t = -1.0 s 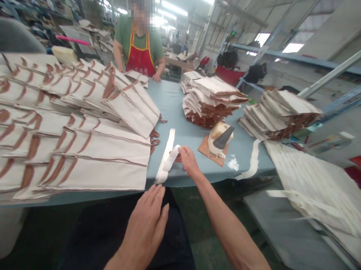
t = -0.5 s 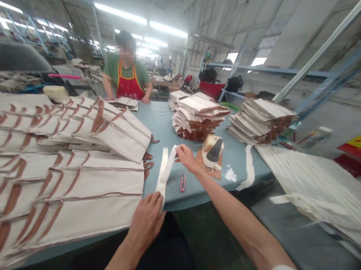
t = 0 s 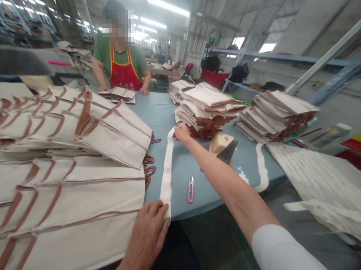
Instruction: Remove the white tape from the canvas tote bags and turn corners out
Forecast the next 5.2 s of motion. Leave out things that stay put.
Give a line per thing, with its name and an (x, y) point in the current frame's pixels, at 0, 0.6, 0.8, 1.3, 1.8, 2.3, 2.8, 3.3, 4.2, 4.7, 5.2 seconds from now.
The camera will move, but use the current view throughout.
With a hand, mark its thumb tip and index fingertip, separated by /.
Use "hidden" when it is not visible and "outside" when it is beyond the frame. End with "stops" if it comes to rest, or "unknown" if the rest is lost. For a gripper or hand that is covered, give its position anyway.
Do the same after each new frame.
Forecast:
white tape strip: (170, 143) (180, 122) (186, 147) (191, 163) (203, 174) (200, 174) (203, 171) (205, 179) stops
left hand: (165, 219)/(170, 208) (166, 219)/(169, 206) (166, 219)/(170, 206) (167, 218)/(171, 207) (167, 220)/(170, 206) (167, 219)/(171, 207) (163, 218)/(169, 206) (163, 214)/(168, 206) (165, 222)/(166, 215) (162, 221)/(166, 221) (162, 222)/(166, 221)
right hand: (170, 126)/(173, 125) (185, 114)/(184, 117) (187, 144)/(188, 147) (196, 175)/(197, 172) (210, 196)/(211, 198) (194, 171)/(191, 170) (198, 160)/(195, 156) (174, 227)/(171, 217) (176, 224)/(175, 234) (180, 220)/(180, 226) (179, 224)/(177, 235)

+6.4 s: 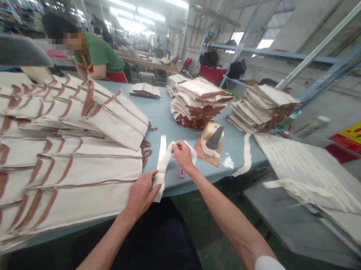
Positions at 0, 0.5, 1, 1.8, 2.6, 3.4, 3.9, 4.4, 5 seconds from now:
white tape strip: (168, 153) (165, 138) (168, 121) (184, 142) (181, 152) stops
white tape strip: hidden hidden hidden hidden hidden (165, 187) (169, 177) (167, 182) (168, 182)
left hand: (158, 183)/(158, 173) (158, 183)/(164, 176) (158, 182)/(164, 173) (159, 180)/(164, 172) (160, 180)/(162, 175) (160, 184)/(163, 176) (160, 185)/(160, 184) stops
right hand: (171, 144)/(171, 146) (166, 122)/(169, 120) (167, 105)/(167, 108) (188, 128)/(185, 137) (176, 190)/(175, 186) (165, 191)/(165, 198) (170, 181)/(172, 188) (172, 182)/(171, 192) (172, 181)/(175, 185)

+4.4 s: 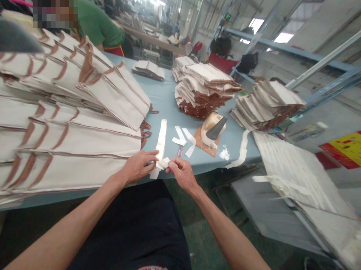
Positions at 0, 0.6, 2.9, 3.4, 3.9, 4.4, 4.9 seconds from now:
white tape strip: (164, 163) (165, 163) (165, 104) (176, 105) (192, 106) (176, 98) (167, 129)
left hand: (156, 165)/(157, 164) (159, 163)/(158, 164) (152, 166)/(161, 157) (151, 158)/(160, 154) (159, 143)/(164, 140) (153, 152)/(153, 158) (150, 165)/(153, 164)
right hand: (169, 163)/(167, 172) (169, 162)/(171, 167) (162, 88)/(162, 92) unknown

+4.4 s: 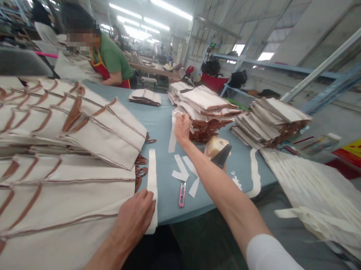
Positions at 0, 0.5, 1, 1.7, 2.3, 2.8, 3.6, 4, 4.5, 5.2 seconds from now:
stack of white tape strips: (152, 185) (153, 186) (153, 186) (153, 186) (154, 193) (156, 216) (147, 241) (142, 259) (140, 269) outside
white tape strip: (174, 129) (166, 164) (166, 184) (169, 191) stops
left hand: (151, 200)/(151, 205) (146, 220)/(151, 216) (145, 225)/(150, 213) (147, 224)/(150, 215) (126, 235)/(136, 218) (132, 250)/(153, 243) (149, 249)/(156, 246) (138, 261)/(146, 265) outside outside
right hand: (178, 111)/(176, 117) (167, 157)/(169, 154) (172, 194)/(172, 195) (158, 243)/(160, 234) (153, 222)/(151, 239) (155, 253)/(156, 263) outside outside outside outside

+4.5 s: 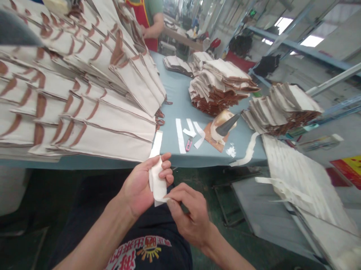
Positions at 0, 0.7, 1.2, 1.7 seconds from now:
stack of white tape strips: (156, 170) (155, 173) (156, 176) (156, 181)
white tape strip: (161, 197) (165, 191) (173, 170) (171, 167)
left hand: (161, 160)/(169, 157) (168, 172)/(172, 178) (167, 172)/(174, 183) (152, 166)/(175, 187)
right hand: (170, 198)/(165, 207) (177, 181)/(175, 193) (182, 153)/(179, 163) (185, 146)/(184, 153)

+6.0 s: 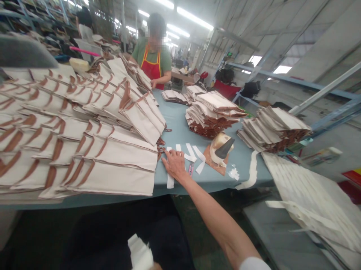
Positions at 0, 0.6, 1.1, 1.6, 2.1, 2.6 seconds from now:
stack of white tape strips: hidden (128, 249) (126, 242) (124, 242) (124, 251) (140, 240)
white tape strip: hidden hidden (130, 262) (133, 250) (147, 224) (163, 229)
right hand: (163, 158)/(165, 152) (171, 187)/(169, 174) outside (149, 244)/(150, 263) (160, 206)/(160, 215) (177, 187)/(167, 193)

